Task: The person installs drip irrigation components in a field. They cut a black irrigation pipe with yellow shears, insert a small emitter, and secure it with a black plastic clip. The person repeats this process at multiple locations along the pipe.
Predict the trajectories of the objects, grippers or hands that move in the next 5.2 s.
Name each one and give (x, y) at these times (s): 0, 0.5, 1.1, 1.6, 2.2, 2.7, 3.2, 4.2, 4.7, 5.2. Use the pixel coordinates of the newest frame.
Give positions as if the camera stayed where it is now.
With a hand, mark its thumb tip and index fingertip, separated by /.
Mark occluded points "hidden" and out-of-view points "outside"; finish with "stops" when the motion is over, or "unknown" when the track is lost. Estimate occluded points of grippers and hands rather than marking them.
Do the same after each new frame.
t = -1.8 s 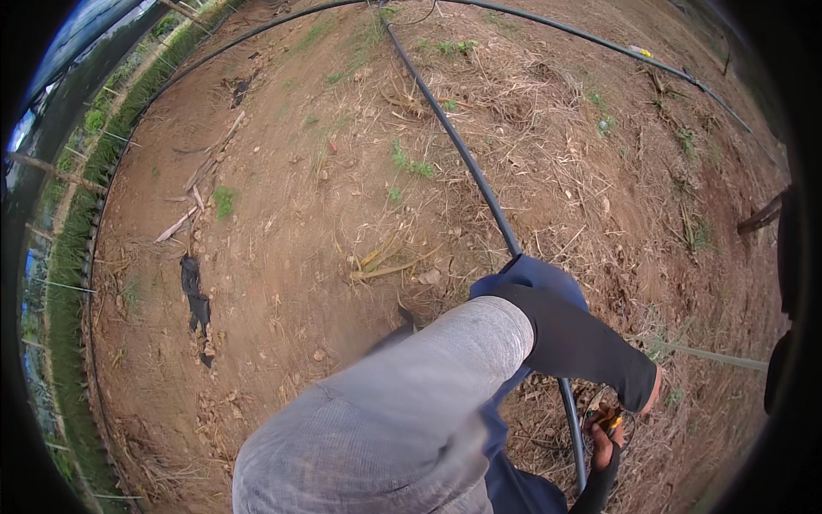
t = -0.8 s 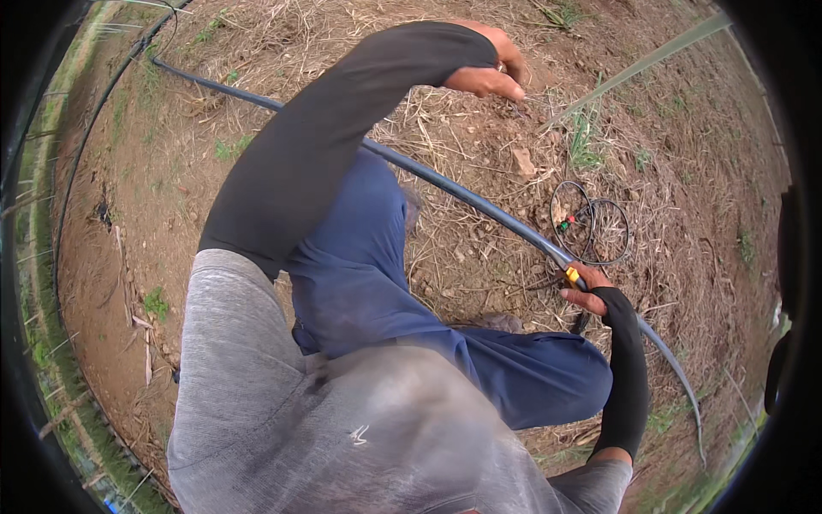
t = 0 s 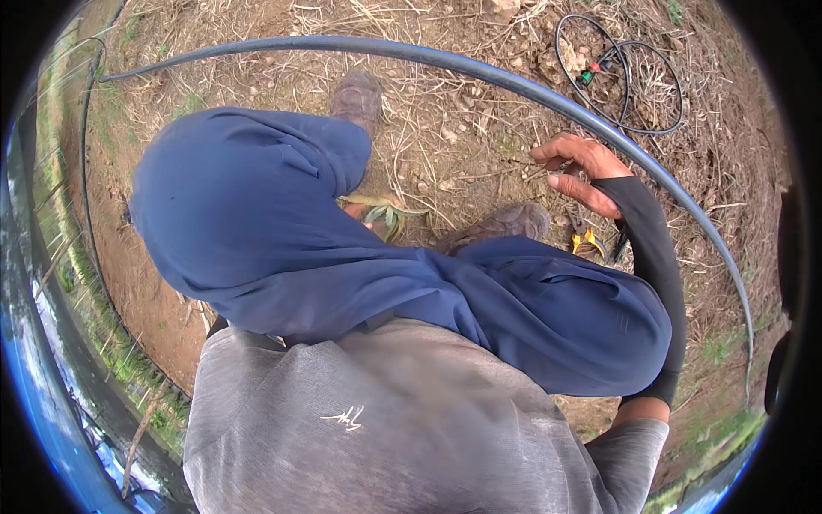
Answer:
red-handled screwdriver: (164, 166) (164, 166) (164, 166) (164, 166) (164, 166) (164, 166) (169, 163) (76, 73) (487, 74) (582, 97)
left hand: (325, 197)/(328, 204) (313, 229)/(312, 219) (193, 204)/(187, 189) (197, 75)/(204, 80) (191, 154)/(187, 160) (190, 162)/(181, 173) (178, 162)/(171, 170) (124, 94)/(121, 88) (268, 164)/(284, 172) (440, 79)/(450, 51)
right hand: (553, 181)/(543, 156) (561, 181)/(548, 159) (551, 153)/(538, 134) (620, 162)/(614, 129) outside (635, 44)/(652, 76) (598, 69)/(619, 104) (366, 188)/(444, 189) (527, 139)/(416, 20) (546, 135)/(571, 122)

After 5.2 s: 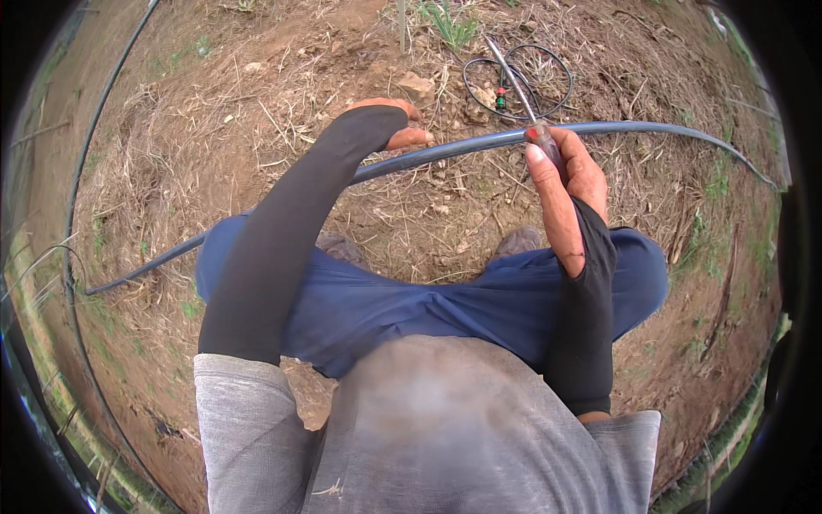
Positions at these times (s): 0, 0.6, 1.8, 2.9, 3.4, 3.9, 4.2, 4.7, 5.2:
red-handled screwdriver: (530, 118) (459, 159) (452, 153) (453, 151) (446, 151) (443, 152) (454, 154) (453, 167) (456, 166)
black irrigation pipe: (424, 155) (444, 127) (454, 128) (461, 127) (460, 128) (462, 128) (461, 127) (459, 135) (453, 132)
left hand: (426, 166)/(414, 143) (420, 142)/(419, 132) (429, 146)/(423, 134) (423, 132)/(426, 132) (423, 134)/(426, 131) (426, 131)/(427, 132) (428, 134)/(427, 134) (431, 150)/(423, 144) (434, 153)/(423, 141)
right hand: (535, 149)/(535, 136) (469, 173)/(467, 147) (458, 158)/(458, 144) (458, 145)/(451, 145) (450, 151)/(452, 139) (448, 160)/(454, 148) (455, 153)/(453, 150) (458, 166)/(457, 162) (458, 167)/(460, 155)

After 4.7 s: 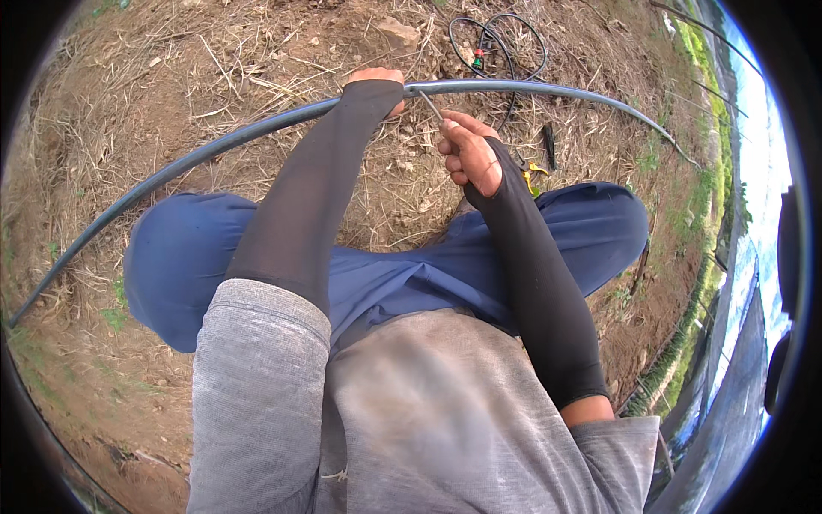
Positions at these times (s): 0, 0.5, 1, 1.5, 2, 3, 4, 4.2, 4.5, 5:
yellow-handled pliers: (530, 176) (530, 176) (530, 176) (530, 176) (530, 176) (530, 176) (530, 176) (539, 174) (555, 209) (608, 206)
red-handled screwdriver: (443, 121) (444, 121) (429, 111) (423, 104) (436, 109) (620, 154) (509, 189) stops
black irrigation pipe: (414, 89) (406, 84) (408, 84) (404, 85) (407, 82) (354, 83) (435, 76) (437, 80) (405, 90) (405, 90)
red and green micro-sprinkler with thin black tube: (479, 54) (479, 54) (479, 54) (479, 54) (479, 54) (479, 54) (479, 54) (479, 54) (476, 39) (497, 52)
left hand: (397, 102)/(387, 94) (402, 104)/(387, 91) (390, 97)/(387, 89) (390, 94)/(386, 86) (392, 87)/(390, 83) (389, 106)/(367, 89) (500, 75)/(486, 74) (504, 82)/(495, 77) (489, 82)/(491, 84) (512, 34)/(511, 33)
right hand: (449, 120)/(439, 115) (443, 120)/(439, 109) (433, 123)/(439, 123) (425, 108)/(419, 112) (439, 103)/(428, 95) (609, 175)/(607, 156) (514, 191)/(521, 182) (517, 199)/(524, 193) (534, 234)/(530, 229) (568, 235)/(565, 227)

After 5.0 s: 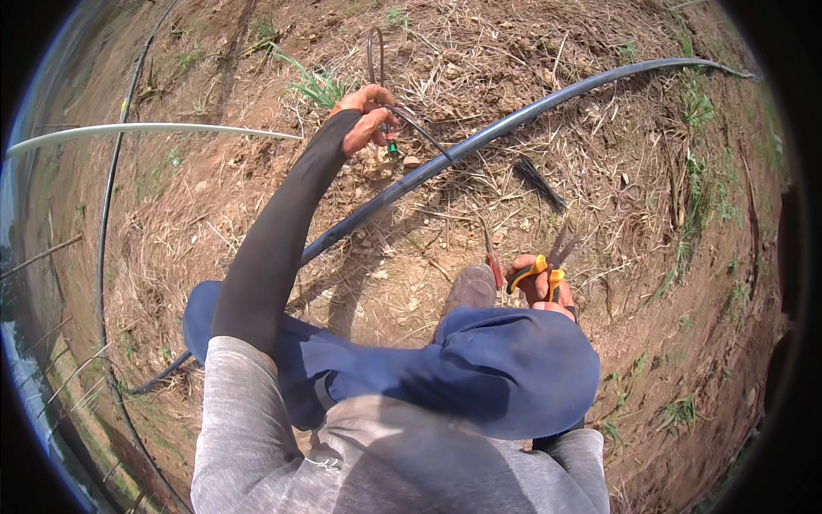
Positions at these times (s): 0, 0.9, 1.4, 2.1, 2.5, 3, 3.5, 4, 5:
yellow-handled pliers: (548, 269) (409, 252) (409, 253) (417, 223) (397, 240) (373, 249) stops
black irrigation pipe: (411, 181) (411, 181) (411, 181) (411, 181) (411, 181) (383, 202) (390, 202) (391, 205) (377, 217)
red and green micro-sprinkler with thin black tube: (389, 135) (385, 116) (388, 124) (379, 145) (382, 143) (381, 145) (372, 148) (377, 146) (383, 141)
left hand: (381, 111)/(390, 105) (395, 123)/(400, 106) (410, 132)/(416, 117) (398, 174)/(405, 178) (341, 207)/(344, 186) (341, 248)/(345, 239) (342, 248)/(345, 238) (365, 249)/(351, 242) (368, 244)/(352, 239)
right hand: (543, 309)/(543, 297) (437, 275)/(415, 247) (431, 274)/(422, 251) (420, 242)/(425, 197) (418, 252)/(410, 219) (407, 244)/(396, 226) (404, 239)/(388, 221) (405, 235)/(393, 223) (402, 234)/(398, 223)

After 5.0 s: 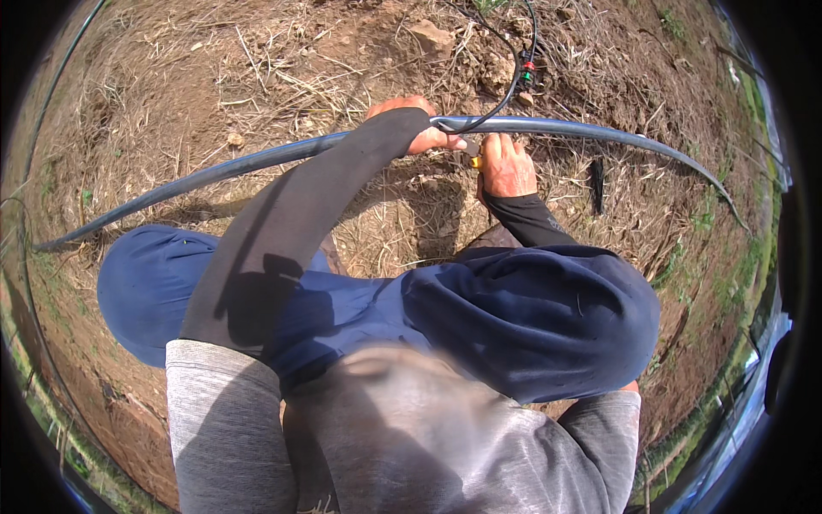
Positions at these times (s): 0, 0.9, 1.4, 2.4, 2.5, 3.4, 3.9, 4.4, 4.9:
yellow-handled pliers: (475, 157) (475, 150) (494, 186) (501, 190) stops
black irrigation pipe: (439, 125) (443, 123) (445, 112) (443, 133) (446, 135) (467, 126) stops
red and green micro-sprinkler with thin black tube: (528, 68) (532, 70) (531, 69) (556, 58) (577, 64) (588, 169) (681, 16) hidden hidden
left hand: (463, 149)/(428, 133) (447, 149)/(435, 121) (440, 131)/(422, 110) (428, 147)/(422, 125) (430, 152)/(423, 128) unknown
right hand: (486, 158)/(489, 146) (489, 152)/(491, 129) (478, 207)/(511, 155) outside unknown

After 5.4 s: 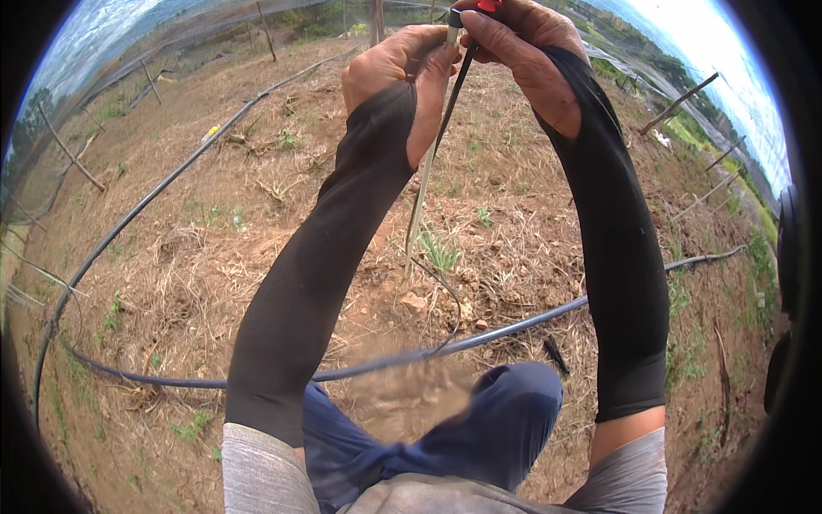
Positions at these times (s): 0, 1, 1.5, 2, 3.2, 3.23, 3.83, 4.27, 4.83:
red and green micro-sprinkler with thin black tube: (485, 8) (485, 9) (440, 86) (416, 192) stops
bundle of black ties: (556, 355) (556, 355) (556, 355) (562, 356) (554, 360) (555, 360) (553, 359) (546, 361) (496, 340)
left hand: (454, 49)/(444, 33) (462, 51)/(455, 23) (446, 50)/(445, 20) (349, 121)/(361, 101) (344, 224)/(339, 203) (345, 224)/(341, 204) (364, 229)/(361, 210) (500, 374)/(495, 359) (507, 332)/(516, 336)
right hand: (468, 18)/(458, 20) (472, 30)/(461, 29) (450, 24)/(448, 14) (567, 370)/(565, 369) (573, 375)/(574, 369) (572, 376)/(574, 369) (556, 375)/(563, 370) (540, 382)/(545, 382) (514, 394)/(514, 386)

